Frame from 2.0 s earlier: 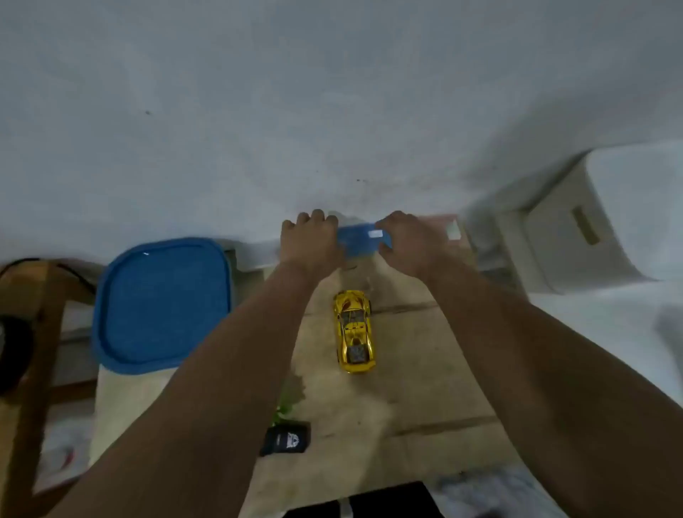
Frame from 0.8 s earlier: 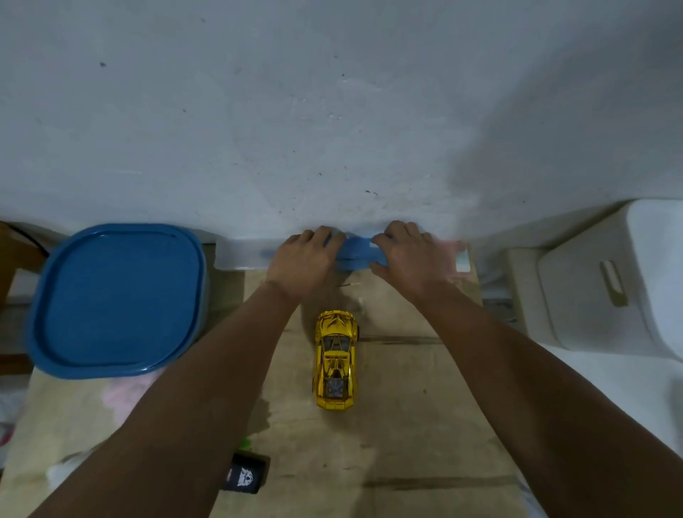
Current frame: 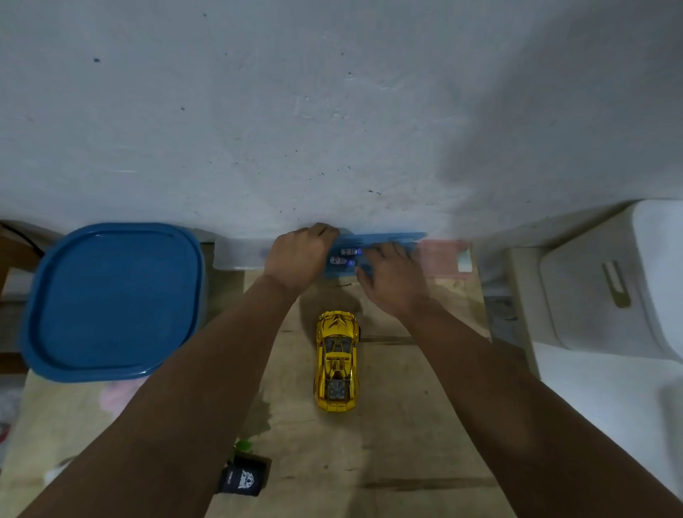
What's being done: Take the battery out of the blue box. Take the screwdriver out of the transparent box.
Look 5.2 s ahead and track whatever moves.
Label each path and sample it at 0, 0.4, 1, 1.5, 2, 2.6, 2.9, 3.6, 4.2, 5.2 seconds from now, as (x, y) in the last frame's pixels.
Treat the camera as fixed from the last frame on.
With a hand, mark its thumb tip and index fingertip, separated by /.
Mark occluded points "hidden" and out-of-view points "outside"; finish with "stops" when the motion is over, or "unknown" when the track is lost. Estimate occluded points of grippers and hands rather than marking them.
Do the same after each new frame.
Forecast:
transparent plastic box: (256, 254) (256, 254) (256, 254) (256, 254) (256, 254) (256, 254) (256, 254) (256, 254) (280, 252) (266, 253)
blue and white AA battery: (351, 252) (351, 252) (334, 268) (336, 263) (342, 269) (365, 296) (366, 297) (360, 291) stops
left hand: (313, 259)/(326, 238) (321, 251)/(330, 230) (322, 274)/(336, 231) (319, 275)/(332, 234) (328, 282)/(325, 245) (325, 278)/(325, 246) (326, 278)/(324, 247) (314, 274)/(316, 255) (257, 269)/(260, 242) (235, 256)/(237, 242)
right hand: (360, 268)/(368, 253) (334, 278)/(347, 261) (335, 271)/(342, 264) (339, 265)/(344, 266) (340, 270)/(345, 263) (368, 301)/(373, 291) (375, 303)/(374, 285) (375, 298)/(370, 264) (303, 271)/(289, 252) (277, 275)/(275, 257)

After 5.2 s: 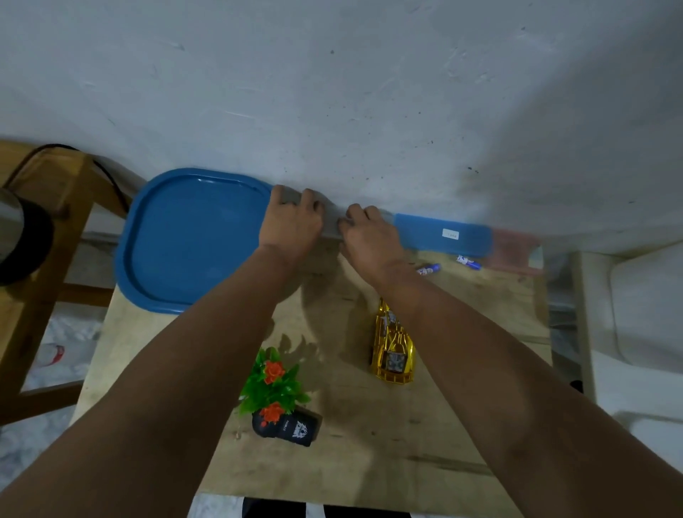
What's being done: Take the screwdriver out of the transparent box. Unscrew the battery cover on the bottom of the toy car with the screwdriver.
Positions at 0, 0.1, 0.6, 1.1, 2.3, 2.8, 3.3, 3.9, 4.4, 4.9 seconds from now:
transparent plastic box: (332, 221) (331, 222) (331, 223) (330, 222) (333, 225) (332, 228) (330, 234) (329, 235) (344, 233) (344, 233)
yellow toy car: (393, 343) (393, 343) (393, 343) (393, 343) (393, 343) (393, 343) (393, 343) (393, 343) (393, 343) (403, 333)
black-handled screwdriver: hidden hidden hidden hidden hidden (341, 240) (337, 246) (384, 269) (435, 294) (451, 353)
left hand: (309, 219)/(311, 205) (307, 219)/(312, 204) (309, 218)/(313, 200) (309, 216)/(310, 201) (279, 215)/(289, 216) (274, 216)/(287, 214) (273, 210)/(280, 189) (287, 199)/(286, 196) (388, 271)/(372, 249) (428, 348)/(392, 287)
right hand: (347, 243)/(347, 226) (350, 241)/(348, 226) (344, 241)/(344, 218) (342, 240)/(341, 216) (343, 240)/(345, 224) (356, 243)/(349, 238) (347, 246)/(341, 240) (350, 242)/(349, 237) (435, 273)/(439, 277) (445, 337)/(450, 342)

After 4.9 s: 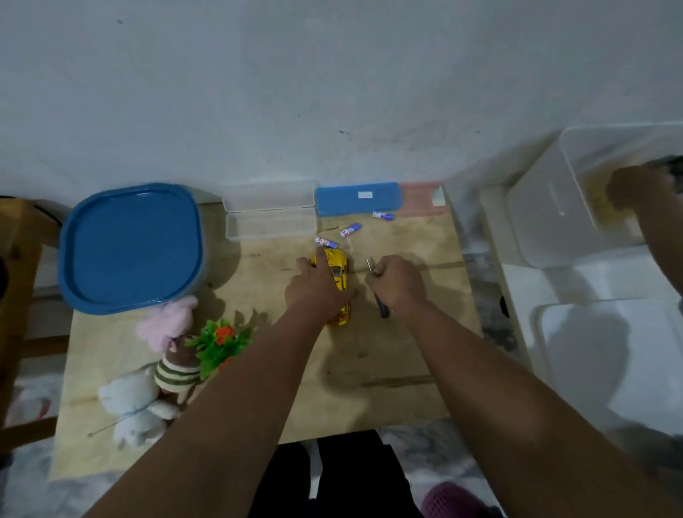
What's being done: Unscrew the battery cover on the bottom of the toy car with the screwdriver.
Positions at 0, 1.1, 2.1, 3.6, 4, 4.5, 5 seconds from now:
yellow toy car: (336, 284) (302, 345) (363, 343) (301, 349) (277, 349) (252, 265) (219, 279)
black-handled screwdriver: (378, 289) (368, 319) (398, 353) (370, 285) (361, 285) (328, 216) (292, 244)
black battery cover: hidden hidden (366, 350) (303, 349) (280, 349) (257, 263) (225, 274)
left hand: (356, 289)/(318, 247) (310, 330)/(308, 314) (353, 312)/(372, 306) (282, 330)/(303, 337) (260, 336)/(280, 329) (239, 247)/(269, 240) (197, 266)/(248, 242)
right hand: (370, 278)/(375, 280) (361, 328)/(367, 315) (366, 335)/(366, 307) (378, 307)/(375, 298) (364, 305)/(363, 283) (337, 239)/(327, 216) (298, 259)/(276, 235)

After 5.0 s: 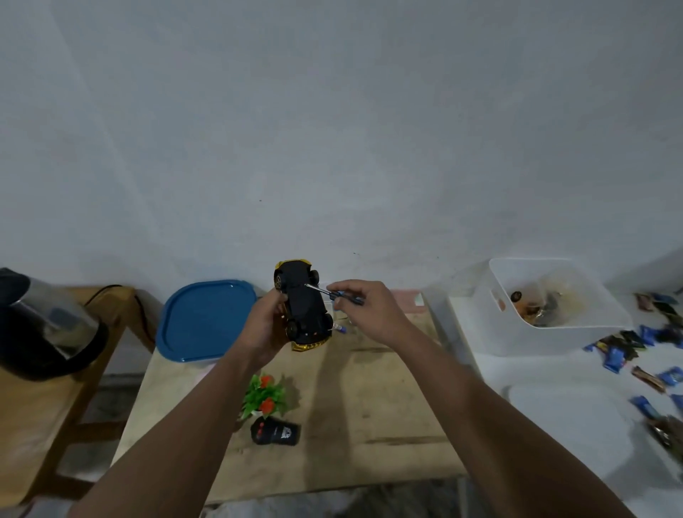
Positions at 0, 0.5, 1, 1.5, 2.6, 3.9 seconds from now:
yellow toy car: (303, 304) (304, 305) (304, 308) (309, 321) (319, 347) (313, 346)
black-handled screwdriver: (336, 294) (335, 296) (340, 300) (340, 309) (345, 324) (345, 308)
black battery cover: (304, 304) (306, 307) (309, 311) (314, 324) (322, 348) (314, 346)
left hand: (297, 295)/(314, 292) (297, 301)/(307, 288) (300, 310)/(309, 283) (303, 321)/(317, 298) (310, 333)/(319, 320) (300, 330)/(317, 332)
right hand: (338, 301)/(329, 289) (340, 303)/(330, 294) (343, 291)/(343, 311) (348, 306)/(355, 326) (340, 315)/(365, 324) (348, 310)/(363, 311)

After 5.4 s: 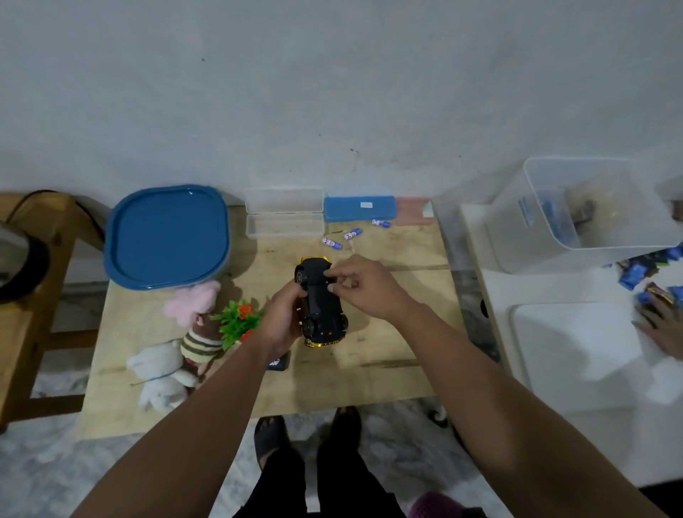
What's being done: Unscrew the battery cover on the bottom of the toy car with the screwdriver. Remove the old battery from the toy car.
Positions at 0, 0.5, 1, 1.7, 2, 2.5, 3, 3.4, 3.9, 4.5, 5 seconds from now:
yellow toy car: (320, 302) (319, 313) (307, 301) (308, 296) (302, 300) (271, 304) (253, 312) (253, 314) (248, 308) (241, 305) (247, 305)
black-handled screwdriver: hidden hidden (360, 278) (356, 277) (354, 261) (369, 305) stops
black battery cover: (322, 301) (324, 308) (355, 309) (346, 306) stops
white and blue AA battery: hidden hidden (306, 291) (307, 286) (300, 287) (269, 291) (257, 302) (261, 304) (264, 297) (259, 290) (307, 287)
blue and white AA battery: hidden hidden (308, 300) (309, 294) (302, 297) (272, 302) (256, 312) (258, 316) hidden hidden (247, 298)
white and blue AA battery: hidden hidden (310, 308) (311, 303) (303, 307) (275, 312) (254, 323) (256, 327) hidden hidden (247, 307)
left hand: (309, 291)/(328, 287) (312, 300)/(328, 303) (294, 289)/(296, 290) (297, 284)/(299, 286) (289, 290)/(308, 293) (255, 289)/(266, 283) (241, 295)/(249, 271) (249, 299)/(254, 271) (246, 298)/(247, 266) (244, 292)/(245, 262) (230, 278)/(264, 289)
right hand: (330, 288)/(325, 273) (337, 295)/(334, 294) (366, 298)/(363, 300) (365, 288)/(360, 286) (351, 263)/(344, 262) (282, 289)/(284, 293) (268, 297)/(274, 300) (275, 300)/(274, 302) (266, 293)/(270, 291) (262, 289)/(266, 292) (305, 285)/(300, 273)

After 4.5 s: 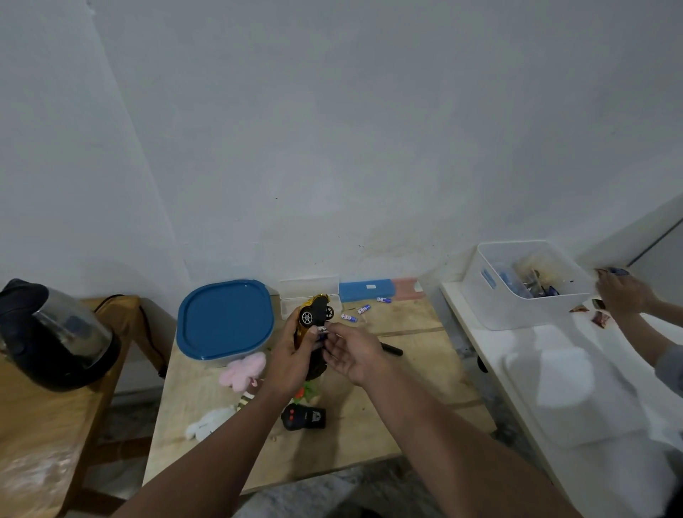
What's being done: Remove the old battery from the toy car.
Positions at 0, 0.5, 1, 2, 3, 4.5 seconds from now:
yellow toy car: (314, 336) (312, 343) (312, 362) (313, 363) (323, 343) (344, 357)
white and blue AA battery: (321, 330) (353, 326) hidden hidden hidden (423, 342)
blue and white AA battery: hidden (312, 338) (311, 350) (344, 338) hidden (429, 346)
white and blue AA battery: hidden (312, 344) (313, 358) (316, 361) (328, 351) (431, 353)
left hand: (316, 327)/(316, 306) (302, 321)/(322, 332) (310, 339)/(331, 352) (307, 338)/(327, 353) (324, 334)/(322, 315) (336, 344)/(333, 345)
right hand: (323, 328)/(325, 331) (352, 323)/(346, 318) (321, 345)/(311, 342) (342, 326)/(338, 324) (338, 346)/(343, 352) (420, 336)/(414, 336)

